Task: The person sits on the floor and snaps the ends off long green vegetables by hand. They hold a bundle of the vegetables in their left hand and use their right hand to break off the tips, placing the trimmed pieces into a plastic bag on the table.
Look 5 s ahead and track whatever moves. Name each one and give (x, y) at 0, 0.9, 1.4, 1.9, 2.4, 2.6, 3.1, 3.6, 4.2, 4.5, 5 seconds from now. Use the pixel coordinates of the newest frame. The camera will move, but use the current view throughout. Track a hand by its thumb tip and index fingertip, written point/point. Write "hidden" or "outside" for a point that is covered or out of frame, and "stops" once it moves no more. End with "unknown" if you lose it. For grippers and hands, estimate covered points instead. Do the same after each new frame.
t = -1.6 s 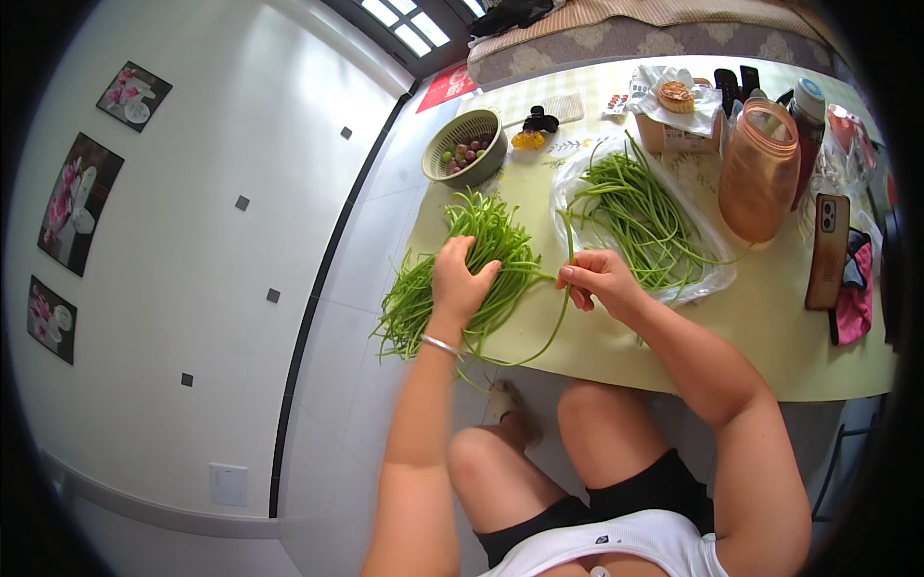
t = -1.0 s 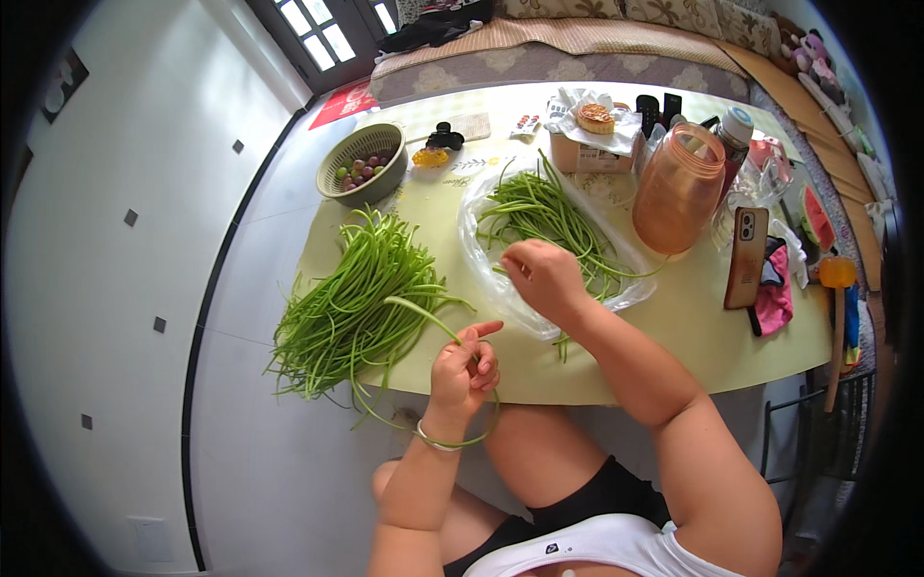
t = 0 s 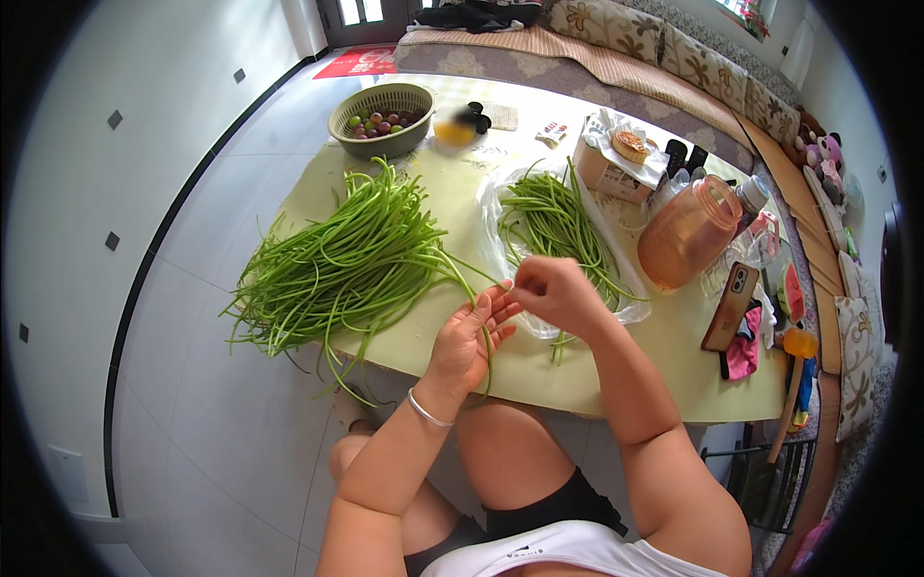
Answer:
single green garlic scape: (505, 287) (489, 319) hidden hidden hidden hidden hidden hidden hidden hidden hidden
single green garlic scape: hidden hidden hidden (547, 277) (552, 280) (490, 314) (496, 307) (519, 292) (501, 293) (501, 289) (514, 289)
left hand: (485, 296)/(506, 287) (475, 295)/(492, 289) (467, 296)/(488, 298) (468, 299)/(495, 296) (467, 294)/(491, 280) (467, 297)/(491, 285) (488, 306)/(510, 298) (501, 311)/(528, 312) (489, 303)/(510, 306) (496, 305)/(519, 306) (509, 317)/(535, 316)
right hand: (515, 290)/(522, 288) (505, 297)/(513, 292) (548, 258)/(557, 252) (535, 267)/(538, 265) (537, 275)/(539, 270) (503, 333)/(506, 318) (523, 256)/(521, 246) (542, 244)/(522, 249) (505, 297)/(495, 293) (507, 285)/(500, 282) (530, 259)/(514, 262)

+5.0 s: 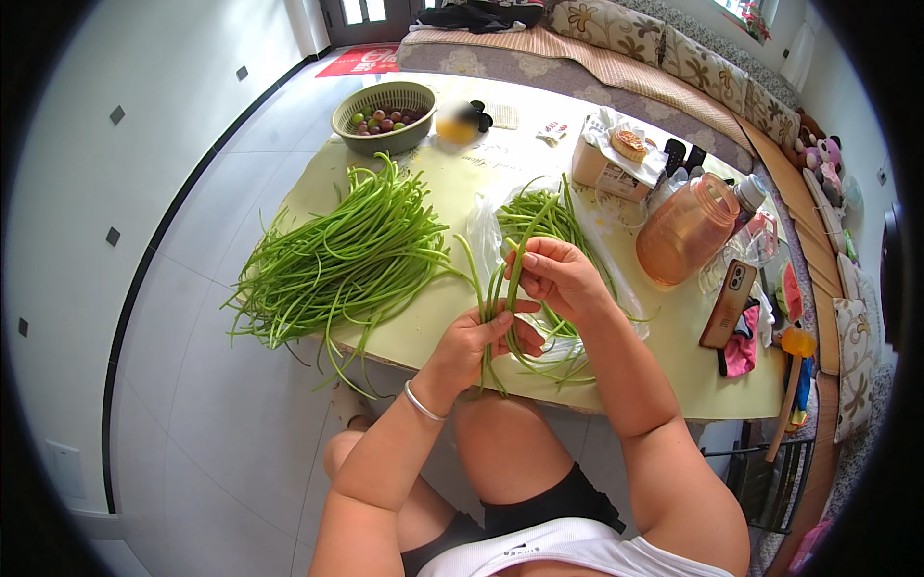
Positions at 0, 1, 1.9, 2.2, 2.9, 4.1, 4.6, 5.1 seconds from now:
bunch of green garlic scapes: (487, 325) (478, 313) (451, 307) (457, 311) (447, 305) (452, 309) (458, 316) (474, 320)
single green garlic scape: hidden hidden (558, 228) (504, 279) (471, 292) hidden hidden hidden
single green garlic scape: hidden hidden hidden hidden hidden (533, 267) (482, 295) (503, 292)
left hand: (509, 310)/(535, 310) (491, 291)/(513, 297) (462, 278)/(483, 288) (464, 283)/(491, 276) (451, 280)/(469, 253) (453, 279)/(466, 277) (469, 288)/(475, 282) (494, 301)/(502, 295)
right hand: (529, 253)/(514, 256) (517, 268)/(497, 261) (551, 238)/(558, 236) (502, 290)/(511, 278) (481, 311)/(479, 311) (529, 259)/(545, 262) (488, 310)/(511, 300) (508, 272)/(501, 268)

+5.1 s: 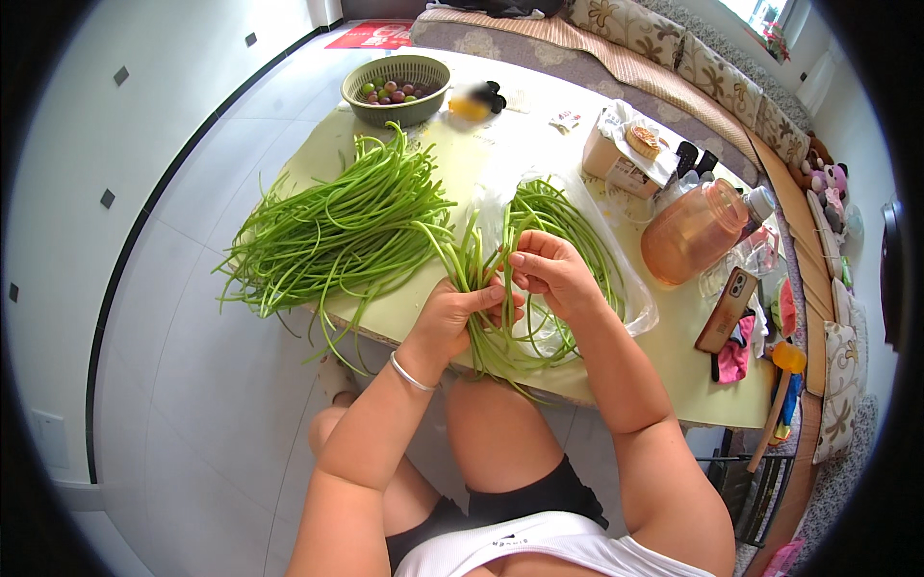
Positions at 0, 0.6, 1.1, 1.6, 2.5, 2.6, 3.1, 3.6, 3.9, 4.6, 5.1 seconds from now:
bunch of green garlic scapes: (476, 300) (455, 288) (456, 290) (447, 287) (433, 283) (433, 283) (448, 292) (440, 287) (437, 291) (443, 291) (449, 288)
single green garlic scape: (508, 274) (498, 270) (493, 270) (479, 274) hidden hidden hidden hidden hidden hidden hidden
single green garlic scape: hidden hidden hidden hidden (564, 216) (568, 219) (585, 207) (498, 287) hidden hidden hidden
single green garlic scape: hidden hidden hidden hidden hidden hidden hidden hidden (543, 239) (579, 216) (559, 243)
left hand: (499, 283)/(507, 277) (473, 265)/(474, 262) (476, 268)/(482, 260) (465, 264)/(470, 255) (438, 251)/(453, 251) (439, 252)/(454, 251) (462, 264)/(480, 262) (445, 250)/(454, 257) (442, 268)/(457, 280) (460, 264)/(465, 270) (465, 264)/(471, 264)
right hand: (516, 254)/(508, 250) (491, 281)/(488, 271) (490, 277)/(495, 277) (486, 282)/(485, 288) (564, 229)/(573, 228) (567, 227)/(575, 225) (576, 216)/(577, 204) (519, 256)/(519, 244) (543, 245)/(533, 222) (579, 220)/(580, 208) (553, 247)/(558, 239)

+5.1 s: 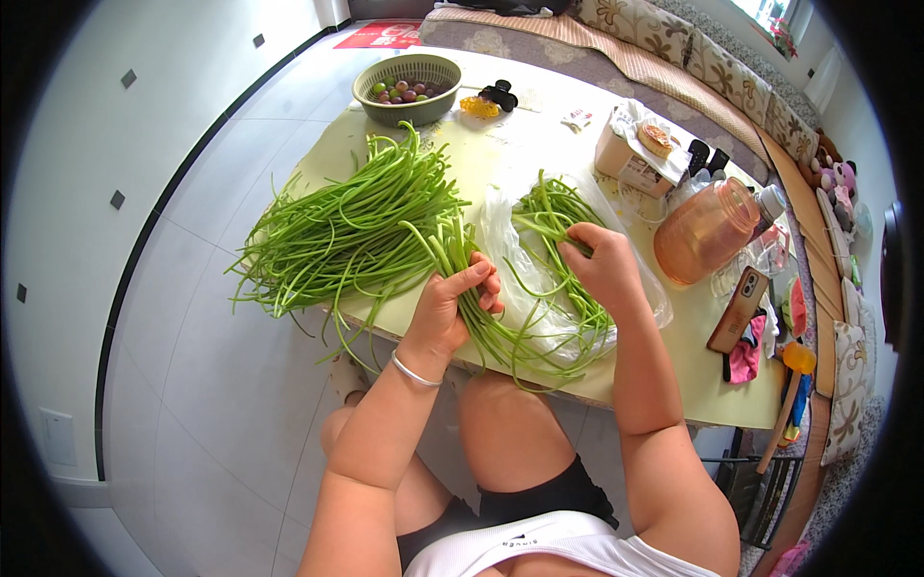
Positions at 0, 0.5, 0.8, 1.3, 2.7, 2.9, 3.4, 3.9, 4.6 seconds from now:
bunch of green garlic scapes: (463, 288) (469, 286) (458, 286) (456, 288) (464, 286) (466, 290) (470, 288) (469, 285) (423, 286)
single green garlic scape: (573, 242) (503, 282) hidden hidden hidden hidden hidden hidden hidden
single green garlic scape: hidden hidden hidden hidden (594, 216) (593, 222) (595, 218) (520, 264) hidden
left hand: (480, 264)/(486, 264) (476, 256)/(493, 247) (457, 250)/(472, 255) (460, 252)/(474, 260) (467, 255)/(486, 256) (470, 264)/(487, 263) (478, 262)/(490, 262) (473, 259)/(482, 252) (414, 247)/(424, 244)
right hand: (567, 246)/(571, 239) (505, 291)/(510, 283) (526, 259)/(535, 252) (584, 221)/(589, 216) (600, 217)/(599, 216) (594, 230)/(597, 226) (599, 222)/(606, 220) (529, 273)/(537, 263) (596, 228)/(593, 213)

